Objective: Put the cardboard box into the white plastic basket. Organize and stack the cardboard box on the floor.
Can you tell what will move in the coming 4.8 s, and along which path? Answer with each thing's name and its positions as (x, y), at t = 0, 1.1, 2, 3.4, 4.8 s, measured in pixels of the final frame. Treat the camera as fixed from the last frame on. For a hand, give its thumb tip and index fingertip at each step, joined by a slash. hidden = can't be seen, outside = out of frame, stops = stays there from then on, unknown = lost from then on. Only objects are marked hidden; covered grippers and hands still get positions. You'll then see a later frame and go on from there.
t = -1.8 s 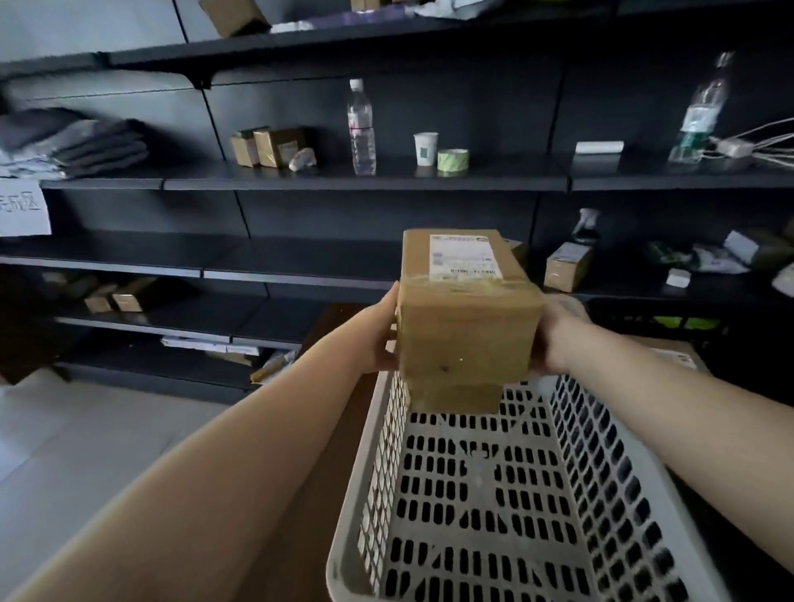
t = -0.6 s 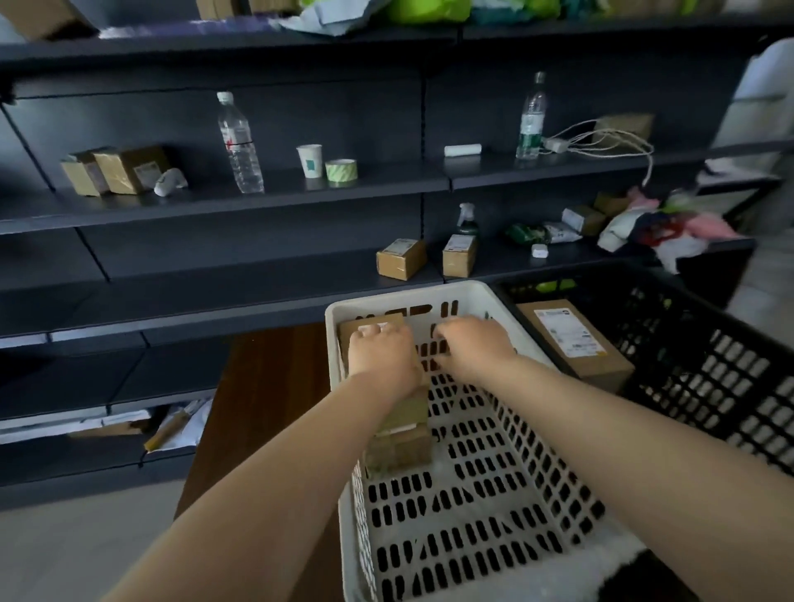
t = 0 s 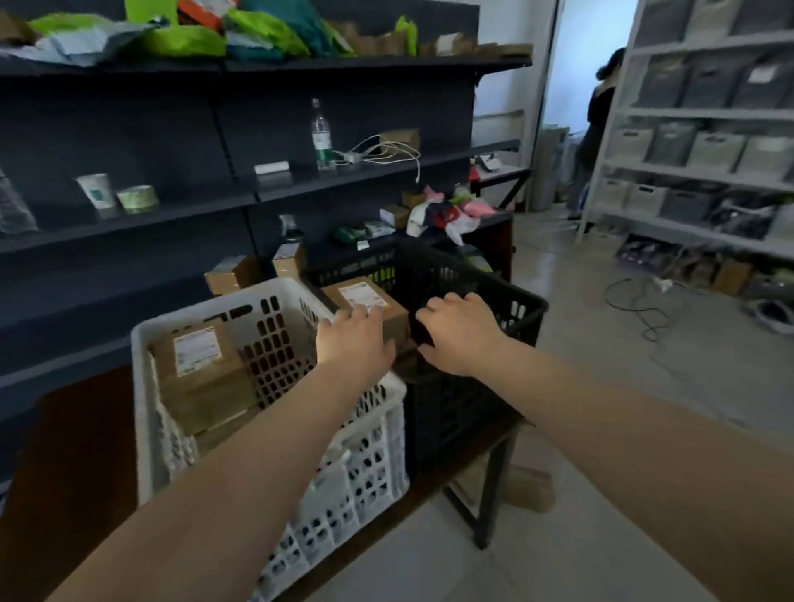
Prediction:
cardboard box with yellow tape: hidden (473, 466) (473, 466) (474, 467) (485, 452)
cardboard box with clear tape and white label: hidden (526, 478) (526, 478) (515, 460) (511, 433)
left hand: (393, 335)/(375, 308) (586, 253)/(571, 241) (519, 309)/(505, 303) (479, 469)/(467, 455) (487, 458)/(474, 452)
right hand: (413, 343)/(416, 318) (612, 261)/(608, 248) (537, 297)/(527, 290) (510, 470)/(495, 436) (497, 451)/(484, 445)

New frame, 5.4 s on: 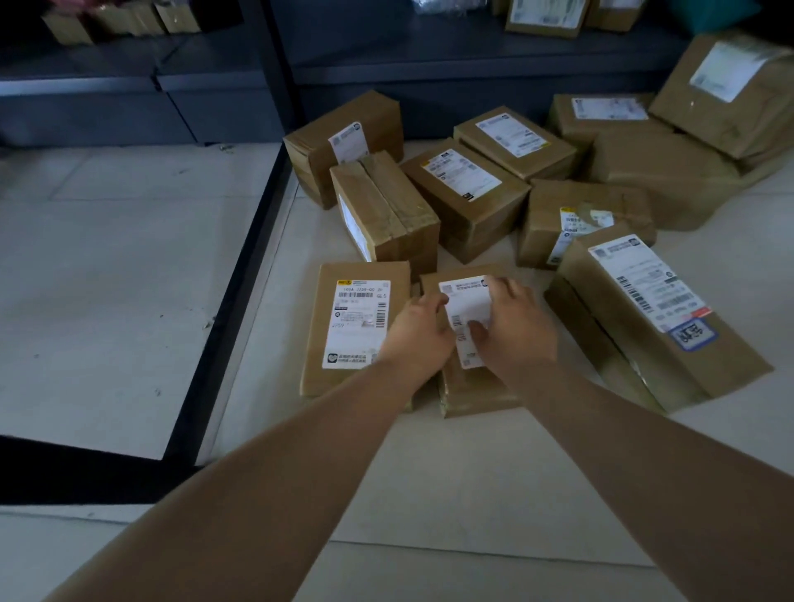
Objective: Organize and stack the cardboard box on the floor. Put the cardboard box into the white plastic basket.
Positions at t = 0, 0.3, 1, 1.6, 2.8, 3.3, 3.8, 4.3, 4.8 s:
cardboard box with yellow tape: (356, 329) (356, 329) (356, 329) (356, 329) (371, 395) outside hidden hidden hidden
cardboard box with clear tape and white label: (474, 341) (474, 337) (467, 336) (389, 228) (375, 297) outside hidden hidden hidden
left hand: (447, 322)/(450, 295) (467, 340)/(437, 311) (465, 357)/(430, 324) (361, 257)/(334, 212) (312, 285)/(330, 325) unknown
right hand: (471, 318)/(488, 275) (492, 330)/(502, 311) (475, 356)/(490, 342) (395, 256)/(422, 229) (420, 267)/(385, 293) unknown

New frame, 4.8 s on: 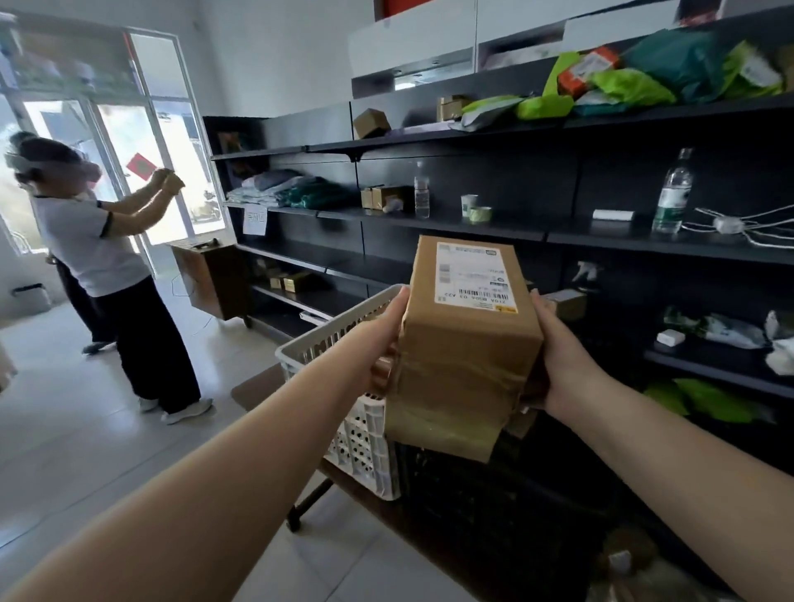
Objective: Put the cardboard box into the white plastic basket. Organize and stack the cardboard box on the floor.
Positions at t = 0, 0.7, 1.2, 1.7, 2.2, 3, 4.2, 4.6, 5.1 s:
cardboard box with yellow tape: (444, 428) (398, 318) (420, 339) (417, 377) (417, 377) hidden hidden hidden hidden
cardboard box with clear tape and white label: (469, 323) (416, 258) (438, 291) (428, 339) (428, 339) hidden hidden hidden hidden
left hand: (412, 280)/(411, 337) (384, 236)/(390, 275) (411, 271)/(414, 290) (424, 309)/(434, 302) (538, 405)/(551, 391) outside outside/(669, 587) outside outside
right hand: (517, 285)/(522, 313) (441, 231)/(425, 251) (445, 263)/(439, 279) (441, 319)/(455, 316) (576, 446)/(598, 442) outside outside/(705, 601) outside outside

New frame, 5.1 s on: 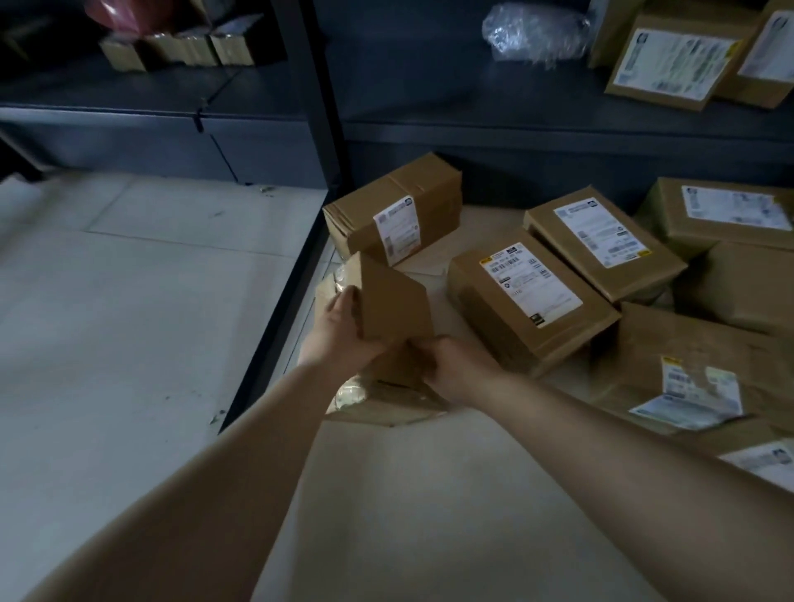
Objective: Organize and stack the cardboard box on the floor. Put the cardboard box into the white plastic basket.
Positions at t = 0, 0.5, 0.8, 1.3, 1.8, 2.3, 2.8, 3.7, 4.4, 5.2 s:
cardboard box with taped seam and handwriting: (378, 335) (401, 336) (402, 356) (413, 354) (405, 332) stops
cardboard box with white shipping label: (531, 298) (531, 298) (531, 298) (534, 298) (510, 302) (488, 291) (459, 292) (459, 292) (465, 349) hidden
cardboard box with a hole: (603, 245) (603, 245) (603, 245) (603, 245) (603, 245) (603, 245) (575, 252) (490, 206) (490, 261) hidden
left hand: (393, 336)/(365, 292) (379, 302)/(379, 296) (387, 370)/(415, 353) (445, 330)/(450, 309) (521, 312)/(469, 286) (486, 305)/(442, 272) (553, 296)/(544, 270) (446, 223)/(451, 237) (433, 271)/(432, 268) unknown
right hand: (415, 364)/(399, 347) (396, 347)/(414, 318) (426, 325)/(430, 328) (479, 288)/(486, 263) (523, 304)/(551, 284) (514, 289)/(534, 255) (566, 280)/(597, 235) (497, 226)/(537, 215) (533, 262)/(520, 290) unknown

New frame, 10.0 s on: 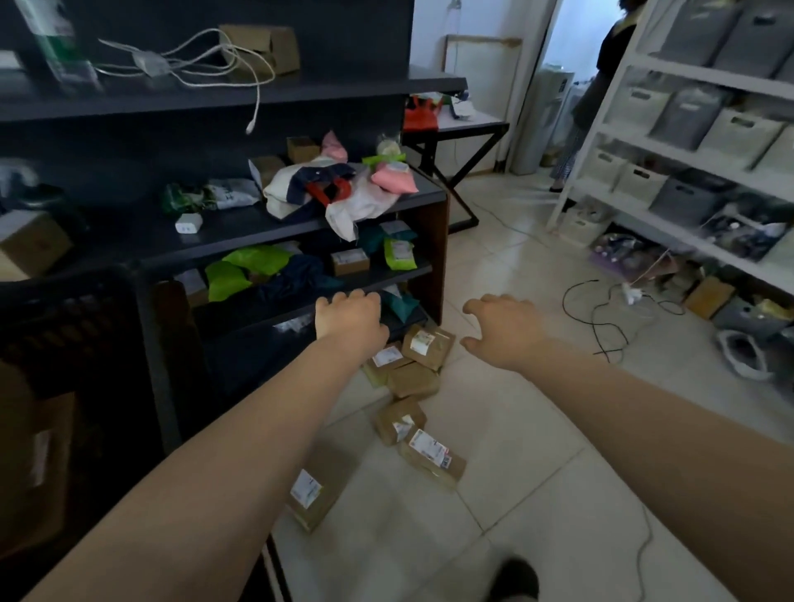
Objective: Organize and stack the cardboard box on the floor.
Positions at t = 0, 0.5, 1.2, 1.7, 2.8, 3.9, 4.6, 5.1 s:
long taped cardboard box: (413, 380) (413, 380) (413, 380) (416, 380) (377, 396) (364, 414) (373, 417) (373, 417)
cardboard box with torn label: (399, 421) (399, 421) (399, 421) (399, 421) (399, 421) (399, 421) (394, 428) (369, 386)
left hand: (382, 319)/(373, 297) (380, 291)/(368, 281) (395, 390)/(389, 382) (401, 397)/(395, 394) (357, 400)/(337, 393) (343, 418)/(338, 420) (388, 432)/(383, 437) (355, 394)/(351, 395)
right hand: (460, 331)/(464, 305) (436, 294)/(431, 279) (422, 383)/(422, 381) (428, 388)/(438, 380) (387, 374)/(391, 373) (368, 402)/(368, 395) (401, 416)/(407, 412) (381, 375)/(384, 370)

